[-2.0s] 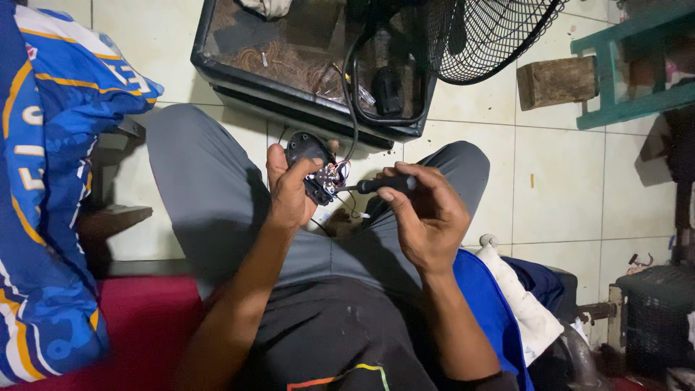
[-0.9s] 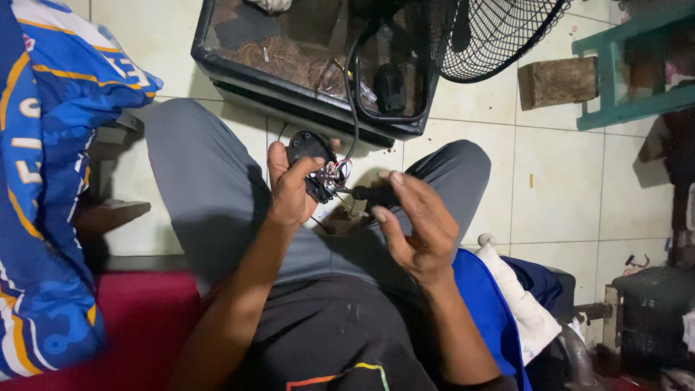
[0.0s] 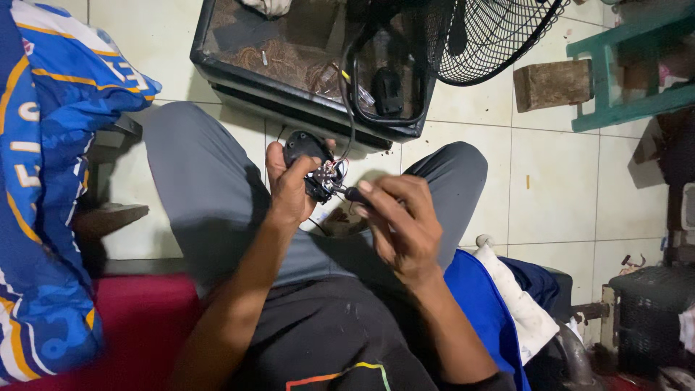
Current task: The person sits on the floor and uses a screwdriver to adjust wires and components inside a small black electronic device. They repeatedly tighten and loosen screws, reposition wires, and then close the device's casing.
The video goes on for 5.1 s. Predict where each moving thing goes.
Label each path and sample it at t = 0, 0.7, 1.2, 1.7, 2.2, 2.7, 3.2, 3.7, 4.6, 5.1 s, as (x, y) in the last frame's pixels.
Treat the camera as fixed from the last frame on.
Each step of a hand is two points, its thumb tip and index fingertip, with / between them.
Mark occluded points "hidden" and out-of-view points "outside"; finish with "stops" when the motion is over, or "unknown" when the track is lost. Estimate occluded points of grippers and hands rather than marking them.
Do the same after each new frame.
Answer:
black-handled screwdriver: (355, 194) (353, 194) (351, 192) (353, 191) (379, 168) (385, 176) (375, 189) (359, 196) stops
left hand: (317, 159)/(301, 147) (319, 156)/(305, 141) (317, 158)/(306, 143) (317, 154)/(304, 142) (319, 145)/(305, 137) (327, 142)/(318, 138) (341, 143)/(332, 143) (338, 147)/(328, 151) (324, 154)/(323, 150) (330, 156)/(328, 153)
right hand: (358, 207)/(366, 184) (362, 204)/(369, 188) (363, 204)/(359, 192) (358, 204)/(366, 180) (399, 166)/(413, 128) (400, 175)/(409, 164) (386, 202)/(376, 174) (381, 213)/(355, 186) (350, 203)/(345, 198) (347, 203)/(349, 201)

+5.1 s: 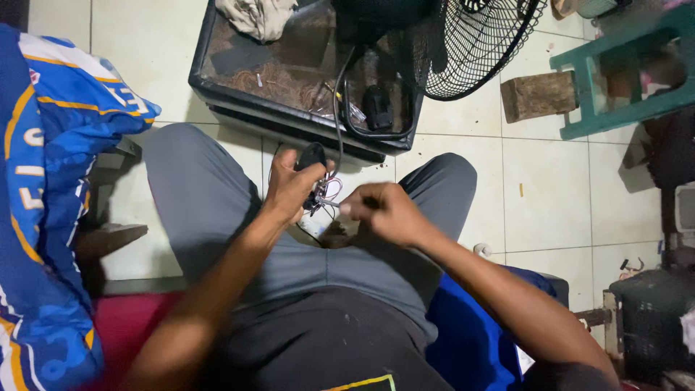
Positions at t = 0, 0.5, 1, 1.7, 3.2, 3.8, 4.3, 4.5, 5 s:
black fan switch housing with wires: (314, 176) (303, 173) (270, 173) (283, 172) (312, 185) (313, 181) (318, 185) stops
black-handled screwdriver: (352, 207) (341, 209) (354, 161) (332, 108) (341, 181) (338, 196) (350, 194) (355, 191) (347, 194)
left hand: (326, 167)/(324, 164) (312, 163)/(311, 161) (271, 161)/(259, 153) (272, 145)/(266, 155) (284, 146)/(298, 160) (290, 145)/(318, 156) (304, 150)/(322, 165) (312, 153)/(324, 178) (310, 152)/(310, 180)
right hand: (344, 210)/(346, 209) (335, 211)/(337, 205) (351, 160)/(350, 157) (335, 110)/(330, 109) (323, 182)/(318, 169) (324, 195)/(323, 180) (332, 192)/(329, 175) (332, 190)/(333, 171) (330, 195)/(332, 180)

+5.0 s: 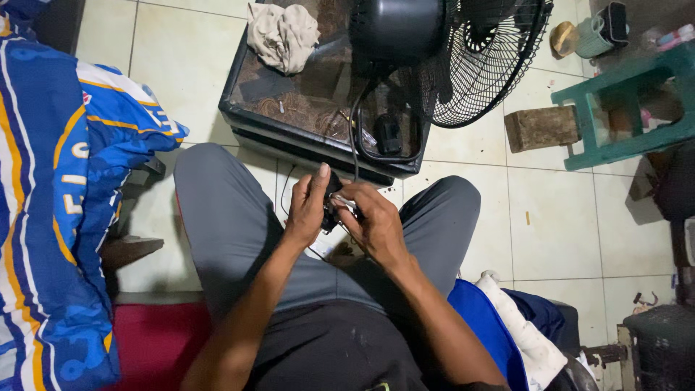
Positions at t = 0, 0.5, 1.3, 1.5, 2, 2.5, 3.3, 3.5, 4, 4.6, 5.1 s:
black-handled screwdriver: (355, 209) (355, 209) (361, 212) (361, 212) (349, 214) (377, 218) (362, 215) (362, 216) (365, 213) (368, 218) (370, 217)
left hand: (322, 170)/(320, 197) (326, 172)/(339, 193) (325, 173)/(326, 199) (328, 169)/(330, 197) (331, 174)/(349, 190) (310, 170)/(334, 185) (322, 171)/(340, 186) (324, 173)/(341, 188) stops
right hand: (340, 209)/(341, 195) (340, 208)/(343, 193) (345, 207)/(343, 192) (346, 208)/(342, 194) (341, 212)/(342, 196) (368, 221)/(369, 201) (363, 226)/(353, 202) (361, 224)/(361, 206) (360, 227)/(363, 203) (363, 230)/(372, 210) (364, 225)/(370, 202)

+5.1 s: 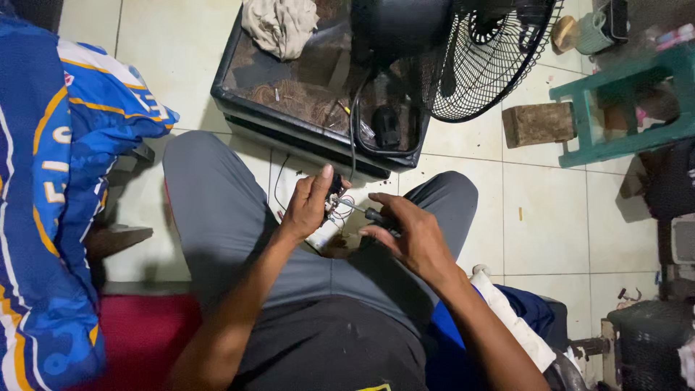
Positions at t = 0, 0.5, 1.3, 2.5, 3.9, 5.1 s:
black fan switch housing with wires: (331, 198) (336, 194) (336, 194) (333, 192) (332, 194) (311, 193)
left hand: (326, 170)/(346, 186) (339, 168)/(352, 188) (337, 170)/(350, 190) (329, 163)/(347, 182) (329, 165)/(346, 186) (288, 164)/(301, 167)
right hand: (367, 225)/(374, 200) (362, 225)/(367, 223) (365, 224)/(362, 206) (363, 215)/(366, 206) (368, 225)/(354, 199) (351, 203)/(354, 195)

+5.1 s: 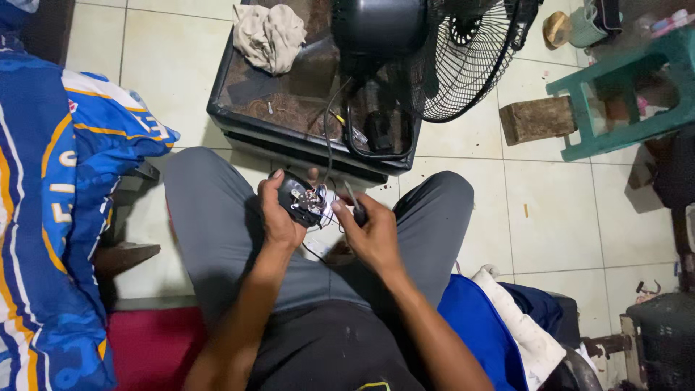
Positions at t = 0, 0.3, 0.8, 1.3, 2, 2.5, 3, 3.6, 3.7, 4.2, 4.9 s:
black fan switch housing with wires: (300, 200) (302, 194) (305, 191) (299, 187) (296, 183) (300, 186) (310, 190) (312, 193) (311, 192) stops
black-handled screwdriver: (357, 209) (383, 218) (353, 234) (371, 229) (358, 226) (378, 232) (355, 240) (352, 240) (347, 240) (332, 253) (344, 231)
left hand: (275, 173)/(289, 175) (276, 168)/(294, 168) (277, 165)/(294, 162) (270, 161)/(290, 149) (266, 159)/(283, 148) (283, 170)/(282, 175) (287, 176)/(295, 180) (288, 174)/(292, 179) (287, 178)/(291, 184) (274, 180)/(285, 187) (302, 192)/(286, 184)
right hand: (337, 206)/(340, 198) (361, 207)/(362, 200) (335, 227)/(336, 210) (349, 219)/(351, 211) (337, 219)/(336, 213) (356, 224)/(354, 211) (336, 230)/(337, 207) (332, 229)/(338, 209) (333, 233)/(335, 210) (332, 244)/(329, 214) (329, 222)/(334, 203)

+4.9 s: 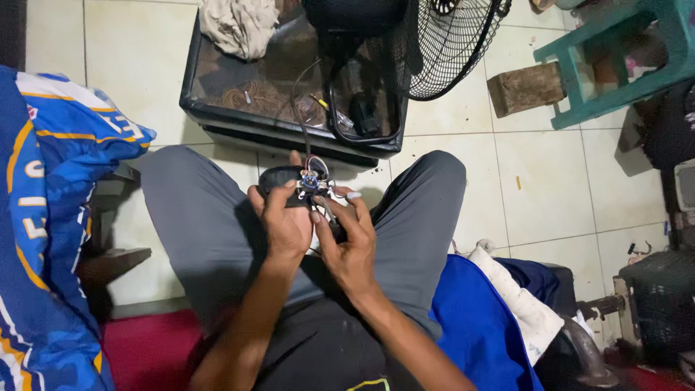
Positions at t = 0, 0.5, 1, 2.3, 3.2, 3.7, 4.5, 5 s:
black fan switch housing with wires: (293, 187) (295, 187) (251, 168) (300, 180) (311, 188) stops
black-handled screwdriver: (335, 226) (331, 228) (338, 144) (353, 233) (342, 244) (370, 216) (366, 215) (364, 215)
left hand: (289, 187)/(272, 179) (316, 201)/(292, 179) (262, 171)/(253, 151) (314, 190)/(292, 187) (319, 200)/(311, 200) (317, 197)/(320, 180) (322, 196)/(321, 190) (319, 199)/(320, 185)
right hand: (317, 217)/(322, 198) (317, 218)/(320, 199) (332, 145)/(334, 141) (327, 225)/(338, 222) (337, 247)/(344, 230) (354, 220)/(354, 208) (338, 213)/(340, 205) (337, 215)/(337, 211)

